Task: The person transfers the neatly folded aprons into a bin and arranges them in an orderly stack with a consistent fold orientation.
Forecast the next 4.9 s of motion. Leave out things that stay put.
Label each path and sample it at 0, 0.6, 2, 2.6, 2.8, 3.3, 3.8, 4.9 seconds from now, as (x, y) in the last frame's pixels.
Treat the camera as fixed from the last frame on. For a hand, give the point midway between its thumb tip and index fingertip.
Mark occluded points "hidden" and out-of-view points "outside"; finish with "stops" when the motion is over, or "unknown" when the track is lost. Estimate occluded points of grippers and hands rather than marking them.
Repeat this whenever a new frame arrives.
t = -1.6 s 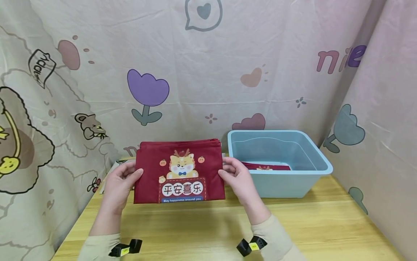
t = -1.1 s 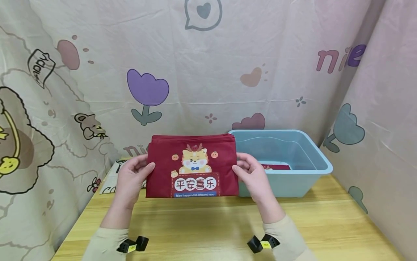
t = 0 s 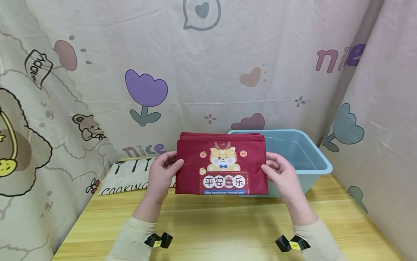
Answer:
red folded apron with cartoon print: (222, 164) (240, 162) (265, 151) (271, 146) (272, 145) (273, 148) (274, 149) (259, 167)
left hand: (177, 158) (194, 156) (222, 144) (229, 136) (231, 136) (235, 138) (238, 139) (233, 141)
right hand: (259, 161) (277, 156) (300, 143) (303, 136) stops

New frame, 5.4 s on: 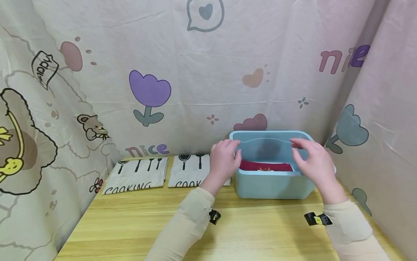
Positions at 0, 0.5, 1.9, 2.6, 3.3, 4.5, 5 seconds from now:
white folded apron with COOKING print: (196, 170) (196, 170) (196, 170) (196, 170) (196, 170) (200, 174) (197, 182)
left hand: (237, 146) (234, 150) (208, 161) (196, 169) (191, 176) (188, 187) (184, 198)
right hand: (290, 146) (283, 150) (253, 161) (238, 171) (224, 185) (215, 182) (216, 182)

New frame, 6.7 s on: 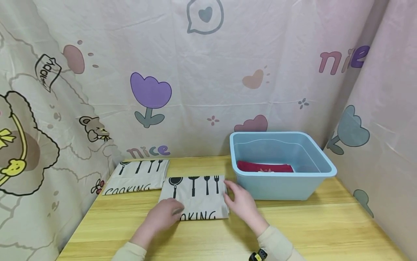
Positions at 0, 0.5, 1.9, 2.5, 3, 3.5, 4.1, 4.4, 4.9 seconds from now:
left hand: (177, 214) (166, 196) (156, 191) (157, 191) (158, 190) (159, 190) (159, 191) (159, 190) (156, 188)

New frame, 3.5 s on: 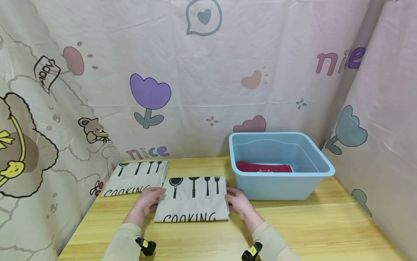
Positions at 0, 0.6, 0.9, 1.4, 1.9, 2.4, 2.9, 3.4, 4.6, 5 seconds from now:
white folded apron with COOKING print: (194, 199) (192, 200) (192, 200) (192, 201) (192, 201) (192, 201) (191, 202) (190, 200) (180, 190) (180, 186)
left hand: (158, 191) (158, 191) (158, 191) (155, 189) (157, 193) (156, 195) (155, 194) (153, 192) (140, 182) (138, 177)
right hand: (221, 194) (220, 194) (220, 195) (220, 195) (220, 195) (220, 195) (220, 196) (219, 193) (213, 181) (214, 177)

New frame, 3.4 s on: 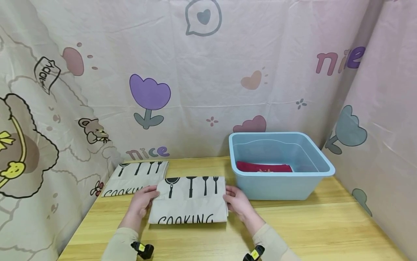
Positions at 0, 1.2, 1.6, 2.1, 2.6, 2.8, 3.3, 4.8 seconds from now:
white folded apron with COOKING print: (190, 200) (180, 190) (180, 187) (184, 180) (195, 172) (200, 169) (215, 165) (262, 150)
left hand: (153, 192) (140, 182) (138, 178) (141, 170) (151, 162) (155, 159) (171, 154) (219, 139)
right hand: (219, 193) (213, 181) (214, 177) (219, 170) (231, 161) (236, 159) (251, 154) (297, 140)

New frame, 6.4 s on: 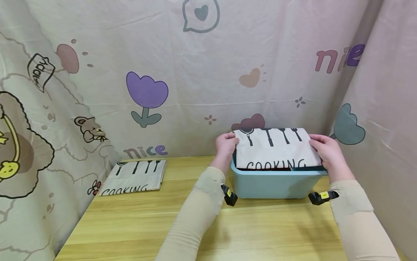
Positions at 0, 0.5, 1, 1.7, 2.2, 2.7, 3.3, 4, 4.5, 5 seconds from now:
white folded apron with COOKING print: (276, 149) (266, 165) stops
left hand: (235, 138) (230, 139) (231, 139) (231, 143) (227, 148) (218, 152) (201, 159) (177, 164) (162, 169) (152, 176)
right hand: (307, 138) (308, 142) (302, 139) (294, 143) (287, 147) (278, 151) (261, 154) (240, 157) (226, 158) (215, 161)

